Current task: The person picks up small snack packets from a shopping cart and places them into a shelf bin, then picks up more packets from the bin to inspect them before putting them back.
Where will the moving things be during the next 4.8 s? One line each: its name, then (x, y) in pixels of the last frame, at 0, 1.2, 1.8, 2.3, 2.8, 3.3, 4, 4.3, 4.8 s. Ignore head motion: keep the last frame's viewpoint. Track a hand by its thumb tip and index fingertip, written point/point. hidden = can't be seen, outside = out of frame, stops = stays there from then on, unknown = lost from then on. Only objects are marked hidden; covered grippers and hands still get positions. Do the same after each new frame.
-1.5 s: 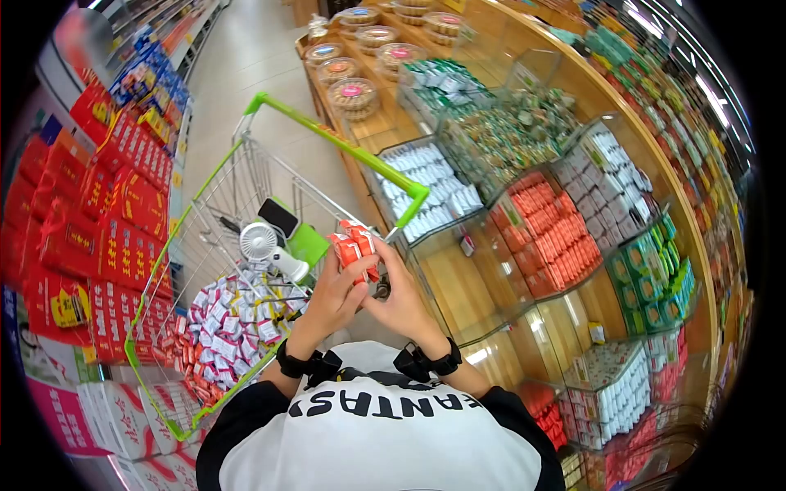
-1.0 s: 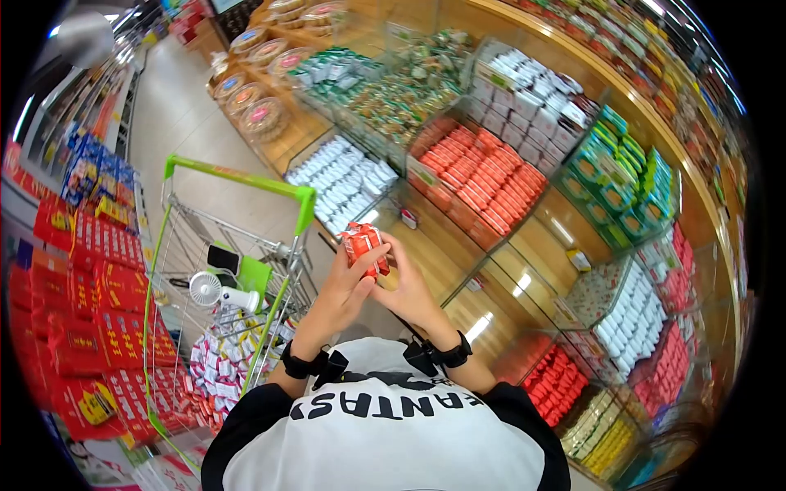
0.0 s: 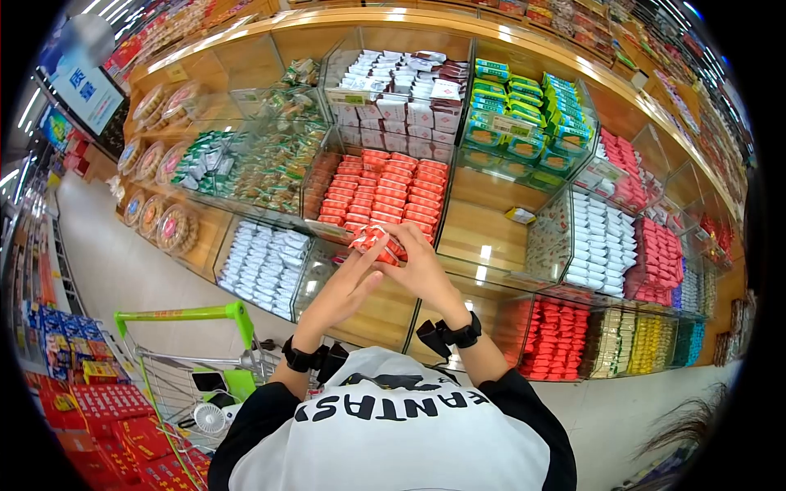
bunch of red snack packets: (378, 243) (359, 157) (371, 164) (371, 165) (374, 166) (374, 165) (370, 165) (370, 165) hidden
left hand: (375, 275)/(381, 236) (341, 173)/(345, 161) (360, 177)/(358, 155) (365, 181)/(359, 161) (366, 178)/(362, 160) (369, 180)/(360, 159) (341, 163)/(347, 153) (348, 186)/(350, 182) (346, 284)/(339, 289)
right hand: (379, 260)/(386, 224) (366, 167)/(369, 146) (380, 172)/(375, 158) (379, 173)/(381, 170) (384, 175)/(384, 171) (386, 184)/(383, 167) (401, 156)/(392, 135) (396, 196)/(381, 183) (385, 303)/(371, 296)

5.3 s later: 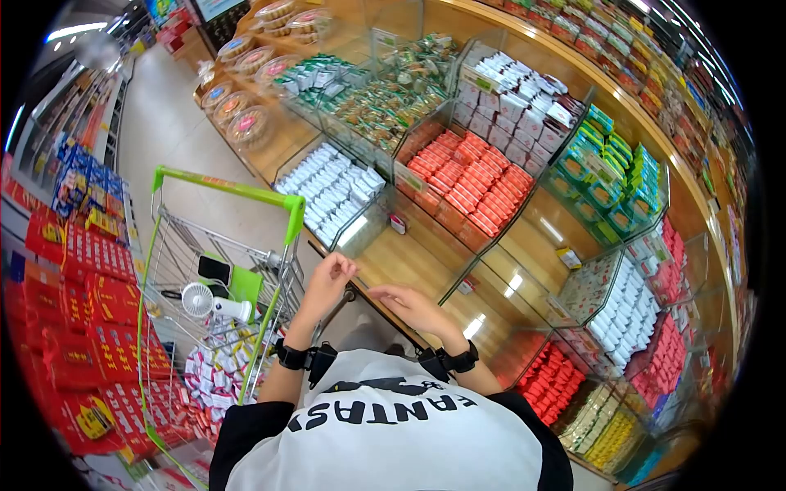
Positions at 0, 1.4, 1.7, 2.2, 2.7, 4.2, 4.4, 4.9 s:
bunch of red snack packets: hidden hidden hidden hidden hidden (231, 435) (234, 435) (180, 412)
left hand: (352, 265)/(345, 269) (166, 389)/(166, 385) (181, 428)/(181, 424) (212, 442)/(217, 442) (262, 432)/(266, 434) (222, 434)/(223, 429) (226, 435)/(228, 431) (170, 410)/(173, 406)
right hand: (384, 296)/(372, 289) (189, 405)/(182, 406) (184, 409)/(179, 410) (188, 408)/(184, 409) (195, 404)/(192, 403) (204, 401)/(202, 400) (201, 401)/(199, 399) (193, 401)/(190, 398)

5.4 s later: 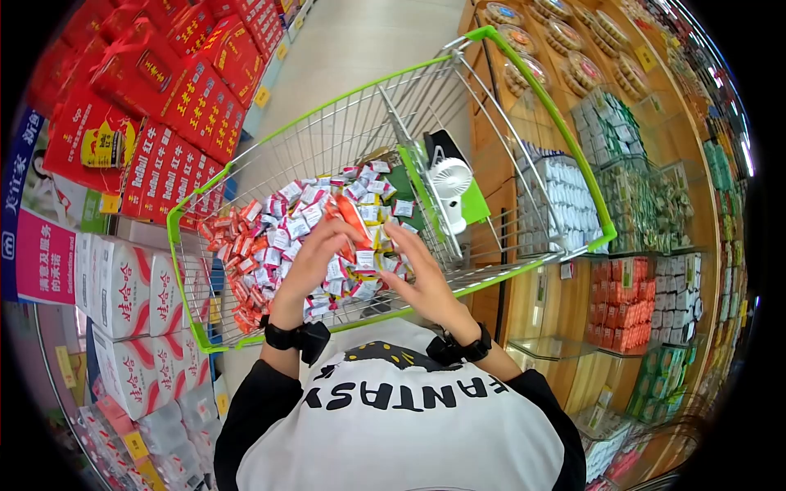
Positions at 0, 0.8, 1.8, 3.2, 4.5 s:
bunch of red snack packets: (348, 225) (531, 285) (622, 338) (671, 295) (647, 291)
left hand: (342, 234)/(359, 238) (520, 290)/(530, 255) (609, 350)/(627, 334) (655, 301)/(667, 286) (639, 289)/(644, 275)
right hand: (383, 275)/(389, 225) (508, 320)/(547, 270) (605, 342)/(624, 335) (665, 298)/(676, 295) (643, 297)/(649, 289)

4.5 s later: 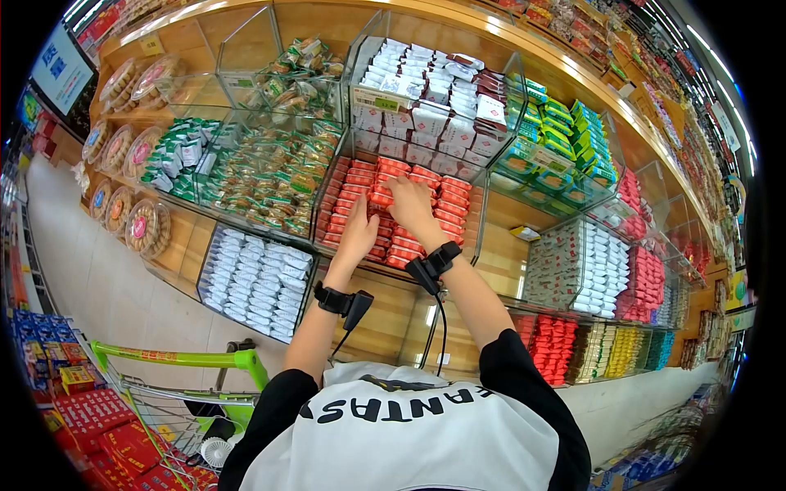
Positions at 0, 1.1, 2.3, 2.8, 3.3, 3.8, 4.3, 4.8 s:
bunch of red snack packets: (386, 194) (389, 200) (393, 217) hidden hidden hidden hidden hidden
left hand: (376, 212)/(363, 187) (384, 210)/(376, 187) (356, 276)/(363, 266) (343, 359)/(348, 350) (320, 427)/(322, 418) (286, 465)/(284, 455) outside outside
right hand: (394, 201)/(386, 183) (396, 206)/(396, 203) (396, 310)/(394, 297) (358, 383)/(354, 369) (350, 438)/(346, 426) (315, 479)/(303, 466) outside outside

